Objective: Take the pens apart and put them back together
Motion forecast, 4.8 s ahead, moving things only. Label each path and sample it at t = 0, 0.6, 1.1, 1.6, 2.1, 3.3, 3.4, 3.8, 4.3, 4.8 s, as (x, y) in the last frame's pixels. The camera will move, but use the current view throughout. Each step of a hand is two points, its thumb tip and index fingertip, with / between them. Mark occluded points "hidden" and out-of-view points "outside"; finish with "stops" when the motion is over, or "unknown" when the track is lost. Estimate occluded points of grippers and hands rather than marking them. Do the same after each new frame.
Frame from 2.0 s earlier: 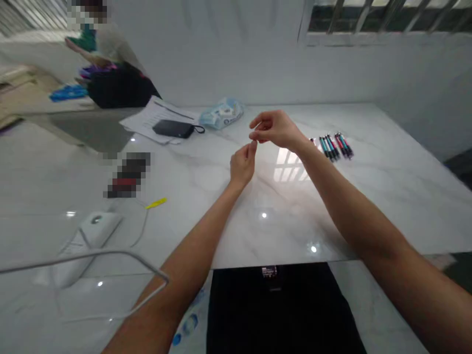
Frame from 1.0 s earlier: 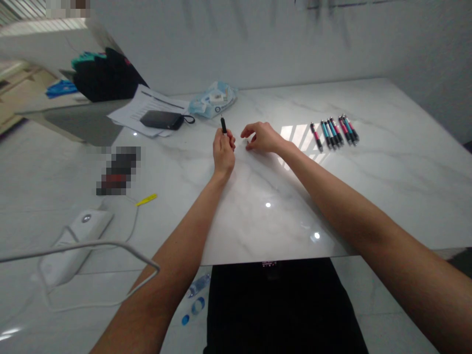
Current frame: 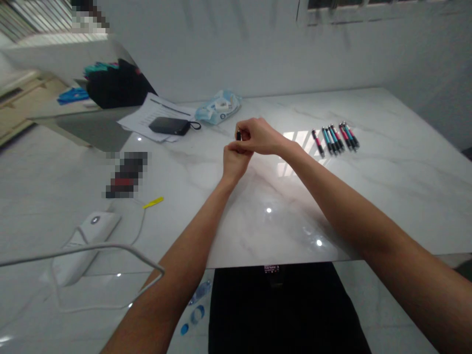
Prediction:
silver pen barrel: (240, 150) (240, 151) (241, 152) (240, 153) (238, 152) (227, 149) (228, 149) (229, 148) (230, 143) (235, 147)
black pen grip: (238, 136) (240, 139) (240, 141) (238, 139) (236, 138) (257, 148) (257, 149) (252, 150) stops
thin pen refill: hidden hidden hidden hidden hidden (223, 136) (224, 136) (227, 137) (227, 130) (233, 132)
left hand: (254, 148)/(247, 153) (251, 154)/(243, 159) (252, 156)/(243, 160) (250, 156)/(242, 160) (250, 155)/(238, 159) (239, 151)/(228, 156) (239, 151)/(229, 156) (242, 150)/(231, 156) (244, 146)/(233, 153) (245, 150)/(239, 151)
right hand: (232, 147)/(238, 142) (238, 149)/(231, 136) (241, 149)/(234, 135) (240, 149)/(233, 136) (240, 141)/(230, 125) (256, 159)/(250, 144) (258, 159)/(250, 145) (252, 158)/(245, 141) (233, 143)/(233, 140) (228, 140)/(232, 139)

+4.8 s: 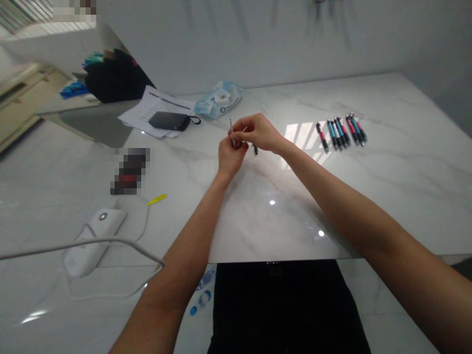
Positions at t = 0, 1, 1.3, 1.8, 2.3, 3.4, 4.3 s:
silver pen barrel: (235, 143) (219, 139) (236, 149) (240, 151) hidden (266, 139) (285, 134)
thin pen refill: (232, 128) (268, 153) (268, 155) (260, 155) (257, 157) (258, 162) (258, 162)
left hand: (245, 145)/(239, 147) (232, 130)/(231, 136) (241, 148)/(241, 151) (246, 150)/(245, 150) (244, 143)/(248, 138) (263, 143)/(259, 142) (238, 142)/(239, 140)
right hand: (227, 135)/(231, 135) (263, 143)/(262, 137) (268, 149)/(267, 143) (264, 151)/(258, 148) (261, 152)/(255, 148) (272, 128)/(274, 124) (284, 137)/(283, 134)

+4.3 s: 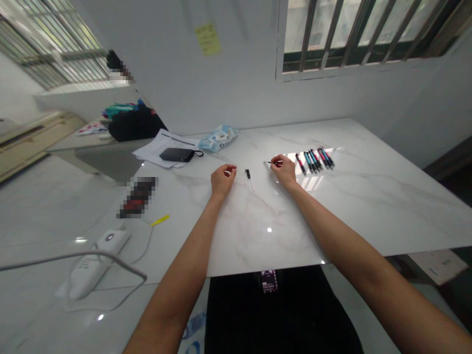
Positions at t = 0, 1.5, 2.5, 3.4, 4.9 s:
silver pen barrel: (273, 163) (252, 172) (257, 177) (252, 180) hidden
red pen barrel: (300, 162) (300, 162) (300, 162) (300, 162) (263, 181)
black pen grip: (304, 171) (304, 171) (304, 171) (304, 171) (269, 180)
left hand: (235, 171)/(237, 170) (253, 176)/(254, 173) (240, 177)/(240, 177) (245, 178)/(246, 172) (272, 181)/(272, 178)
right hand: (272, 166)/(271, 164) (250, 172)/(250, 175) (259, 179)/(255, 178) (256, 180)/(252, 180) (273, 175)/(282, 184)

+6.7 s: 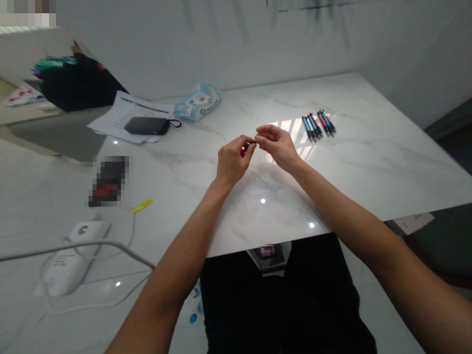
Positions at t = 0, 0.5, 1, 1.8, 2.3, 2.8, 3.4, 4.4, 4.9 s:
red pen barrel: (244, 150) (242, 149) (220, 151) (240, 150) (245, 149) stops
black pen grip: (251, 144) (250, 143) (224, 141) (249, 139) (253, 140) (249, 135) (247, 135) (250, 133) (255, 95)
small metal pen tip: (256, 141) (263, 135) (257, 151) hidden hidden hidden hidden hidden (251, 137)
left hand: (257, 143)/(255, 145) (251, 141)/(252, 146) (220, 133)/(226, 136) (246, 145)/(247, 151) (253, 148)/(253, 158) (253, 148)/(252, 148) (253, 149)/(247, 145) (255, 148)/(251, 146) (250, 150)/(247, 146)
right hand: (254, 136)/(256, 133) (261, 137)/(264, 131) (259, 148)/(254, 143) (239, 149)/(260, 155) (240, 142)/(256, 150) (244, 142)/(242, 132) (244, 143)/(243, 125) (245, 142)/(244, 125) (249, 102)/(250, 81)

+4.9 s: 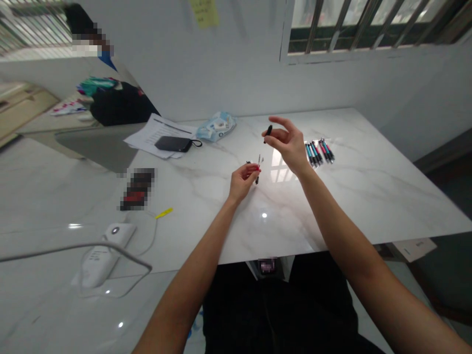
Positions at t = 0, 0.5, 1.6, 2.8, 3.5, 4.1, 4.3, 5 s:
red pen barrel: (257, 173) (253, 171) (251, 172) (237, 166) (230, 168) (260, 155) (258, 155) (262, 159)
black pen grip: (268, 132) (270, 161) hidden (267, 162) stops
thin pen refill: (260, 160) (255, 158) (251, 156) (251, 178) (273, 162) (271, 168) stops
left hand: (261, 171)/(258, 167) (257, 170)/(255, 166) (255, 168)/(250, 165) (247, 162)/(244, 165) (241, 164)/(237, 160) (261, 161)/(262, 155) (259, 159)/(260, 155) (263, 161)/(267, 160)
right hand: (264, 138)/(265, 121) (269, 164)/(266, 157) (256, 161)/(255, 161) (248, 174)/(247, 173) (271, 161)/(268, 157) (274, 164)/(270, 164) stops

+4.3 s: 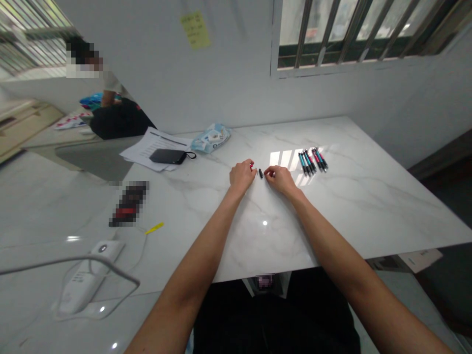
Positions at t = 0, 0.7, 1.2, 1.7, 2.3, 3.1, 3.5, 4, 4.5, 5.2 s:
red pen barrel: (252, 165) (256, 170) (242, 169) (257, 166) (262, 167) (272, 169) (270, 171) (266, 173) (265, 174) (261, 176)
left hand: (254, 170)/(255, 166) (257, 172)/(261, 171) (243, 165)/(241, 160) (252, 169)/(250, 169) (259, 175)/(255, 172) (253, 173)/(248, 174) (256, 177)/(259, 176) (258, 174)/(260, 175) (256, 176)/(261, 176) (236, 172)/(238, 170)
right hand: (268, 175)/(264, 174) (266, 176)/(262, 175) (251, 173)/(253, 172) (260, 163)/(261, 160) (263, 162)/(263, 158) (276, 169)/(277, 169) (272, 173)/(274, 172) (271, 176)/(269, 173) (267, 174)/(265, 175) (263, 178)/(262, 178)

